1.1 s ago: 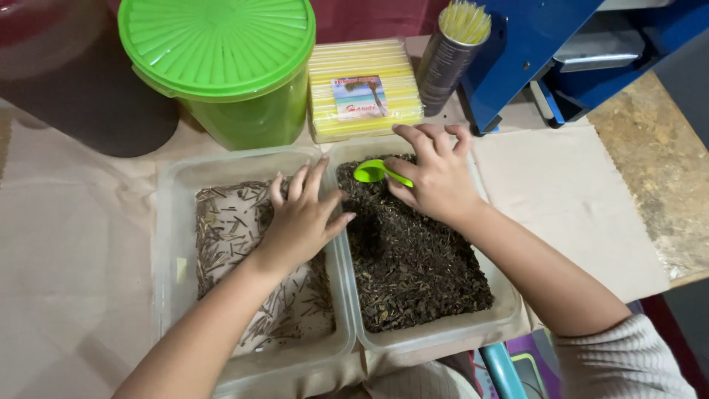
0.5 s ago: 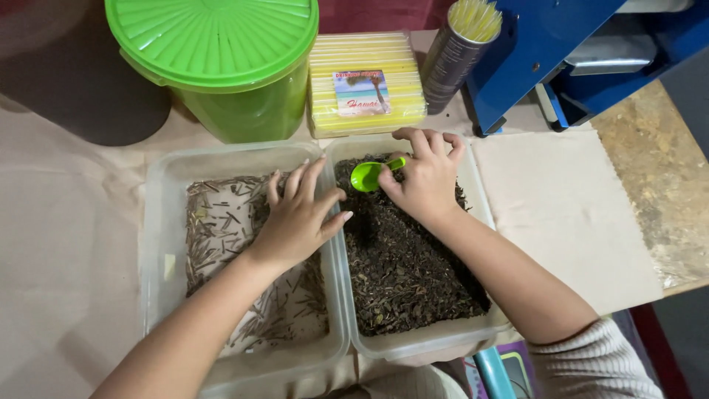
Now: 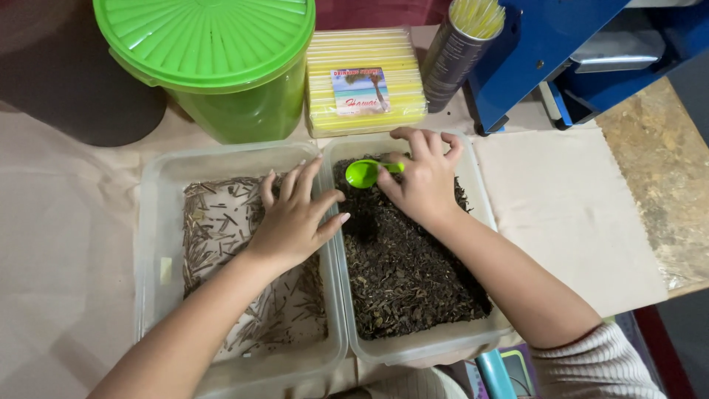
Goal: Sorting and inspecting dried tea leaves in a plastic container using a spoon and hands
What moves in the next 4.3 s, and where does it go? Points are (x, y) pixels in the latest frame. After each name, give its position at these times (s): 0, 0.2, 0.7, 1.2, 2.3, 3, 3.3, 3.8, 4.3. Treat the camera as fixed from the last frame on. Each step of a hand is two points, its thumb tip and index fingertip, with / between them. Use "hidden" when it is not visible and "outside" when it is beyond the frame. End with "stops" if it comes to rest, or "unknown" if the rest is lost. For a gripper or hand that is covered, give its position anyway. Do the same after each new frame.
small green plastic spoon: (371, 172) (366, 172) (375, 171) (380, 175) (380, 188) (375, 193) (377, 188) (386, 152) (379, 161)
left hand: (342, 211)/(338, 199) (342, 214)/(338, 200) (341, 213)/(339, 199) (343, 208)/(342, 193) (354, 228)/(359, 219) (362, 231)/(358, 227) (356, 222)/(356, 219) (322, 183)/(317, 184) (354, 224)/(346, 196)
right hand: (382, 166)/(393, 166) (379, 170)/(385, 170) (388, 164)/(396, 164) (394, 164)/(400, 164) (388, 172)/(390, 178) (382, 179)/(383, 183) (385, 174)/(386, 176) (389, 157)/(388, 145) (382, 161)/(382, 151)

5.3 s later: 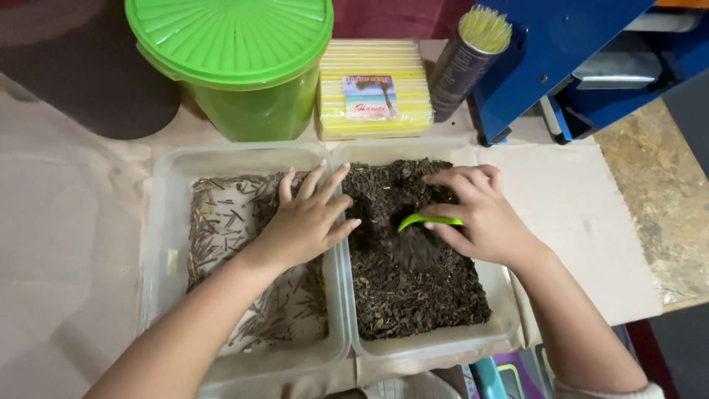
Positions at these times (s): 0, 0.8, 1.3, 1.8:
small green plastic spoon: (427, 219) (424, 234) (402, 250) (441, 267)
right hand: (427, 221)/(427, 217) (431, 238)/(428, 233) (405, 243)/(409, 241) (450, 272)/(439, 269)

